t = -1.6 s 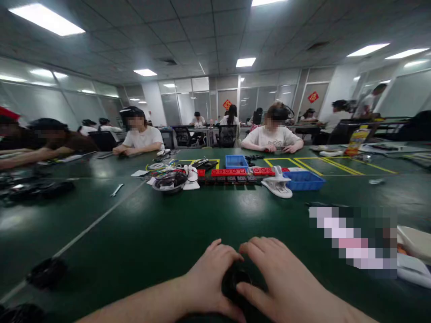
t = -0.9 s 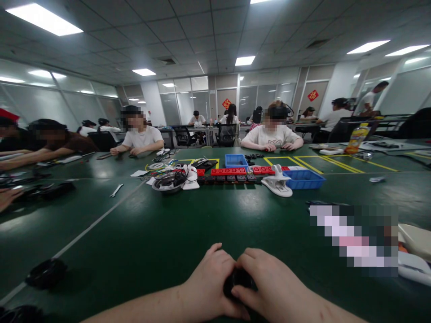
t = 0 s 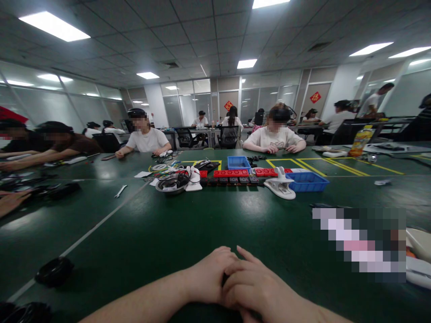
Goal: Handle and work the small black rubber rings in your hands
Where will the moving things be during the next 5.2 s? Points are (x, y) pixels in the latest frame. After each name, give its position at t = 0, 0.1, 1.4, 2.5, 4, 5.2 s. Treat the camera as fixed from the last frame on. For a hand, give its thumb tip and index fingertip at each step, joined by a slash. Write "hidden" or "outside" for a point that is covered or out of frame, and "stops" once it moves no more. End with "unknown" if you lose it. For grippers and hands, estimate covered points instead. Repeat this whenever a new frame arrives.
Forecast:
black rubber ring: (228, 284) (235, 283) (231, 270) (237, 274) (237, 285) (228, 278)
right hand: (237, 309)/(225, 315) (240, 300)/(225, 279) (243, 279)/(231, 270) (236, 281)/(233, 263) (241, 300)/(229, 281) (246, 303)/(231, 299)

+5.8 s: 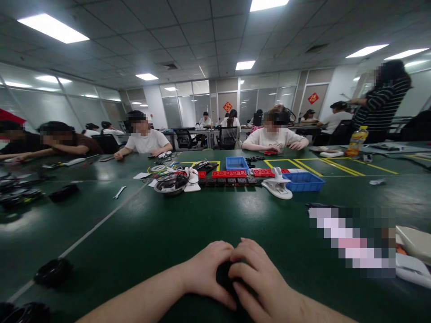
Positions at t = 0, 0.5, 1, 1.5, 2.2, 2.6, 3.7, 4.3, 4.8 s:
black rubber ring: (228, 276) (234, 278) (232, 278) (225, 278) (235, 268) (234, 273) (235, 274) (231, 227) (228, 224)
left hand: (238, 310)/(241, 269) (244, 313)/(240, 267) (236, 303)/(238, 272) (233, 307)/(243, 275) (243, 303)/(240, 255) (239, 297)/(239, 266) (242, 308)/(240, 255) (235, 239)/(229, 231) (231, 234)/(228, 225)
right hand: (241, 287)/(229, 282) (234, 282)/(236, 273) (238, 286)/(232, 279) (223, 302)/(232, 313) (232, 273)/(236, 259) (233, 274)/(235, 267) (229, 283)/(233, 258) (227, 224)/(233, 222) (234, 224)/(223, 223)

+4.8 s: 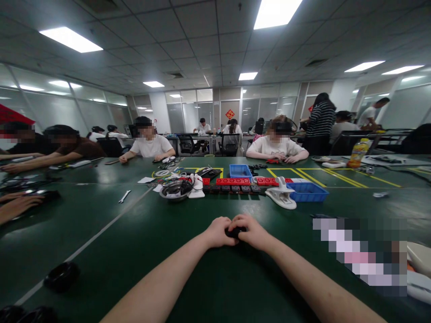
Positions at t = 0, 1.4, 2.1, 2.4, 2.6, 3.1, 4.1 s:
black rubber ring: (234, 232) (237, 230) (231, 235) (236, 234) (241, 237) (239, 233) (235, 237)
left hand: (237, 242)/(234, 233) (240, 242)/(235, 231) (238, 245)/(238, 237) (242, 251)/(241, 226) (247, 250)/(240, 222) (245, 246)/(237, 236) (243, 254)/(243, 230)
right hand: (240, 233)/(230, 231) (235, 228)/(239, 224) (241, 241)/(235, 245) (241, 234)/(235, 222) (245, 218)/(244, 211) (233, 228)/(240, 228) (239, 230)/(234, 226)

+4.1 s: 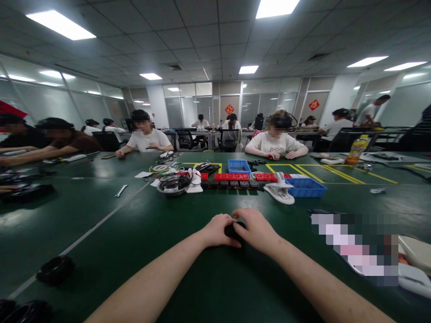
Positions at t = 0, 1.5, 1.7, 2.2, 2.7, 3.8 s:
smaller black rubber ring: hidden hidden hidden (239, 229) (249, 208) (248, 224)
left hand: (240, 248)/(240, 225) (238, 252)/(237, 239) (237, 252)/(240, 236) (245, 252)/(242, 227) (242, 241)/(236, 228) (229, 243)/(228, 229)
right hand: (236, 225)/(231, 221) (246, 241)/(234, 249) (245, 239)/(237, 253) (235, 233)/(236, 217) (249, 216)/(242, 205) (249, 235)/(243, 220)

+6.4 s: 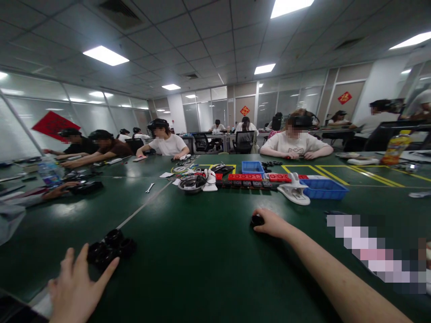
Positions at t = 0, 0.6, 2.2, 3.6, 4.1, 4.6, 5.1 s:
smaller black rubber ring: (257, 220) (250, 225) hidden hidden hidden hidden hidden
left hand: (112, 258)/(88, 242) (253, 243)/(250, 215) (123, 247)/(129, 235) (236, 288)/(238, 242) (267, 279)/(264, 241) unknown
right hand: (256, 229)/(253, 217) (256, 231)/(245, 214) (255, 220)/(250, 217) (256, 207)/(251, 203) unknown

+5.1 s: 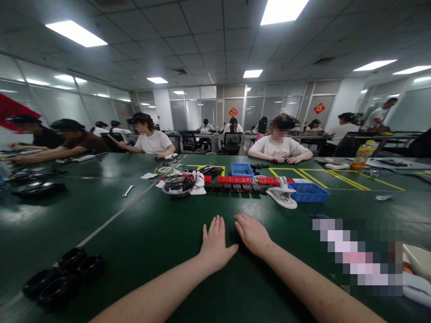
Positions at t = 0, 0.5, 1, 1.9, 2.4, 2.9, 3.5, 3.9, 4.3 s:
left hand: (235, 245)/(224, 218) (241, 230)/(238, 222) (236, 229)/(234, 224) (242, 243)/(238, 223) (243, 240)/(237, 229) (237, 238)/(236, 229) (239, 240)/(238, 223) (243, 240)/(237, 224) (241, 238)/(237, 226)
right hand: (236, 224)/(232, 219) (234, 218)/(230, 206) (235, 221)/(236, 219) (241, 224)/(235, 220) (231, 224)/(238, 223) (238, 228)/(231, 229) (237, 228)/(231, 222) (234, 221)/(236, 219) (232, 224)/(235, 223)

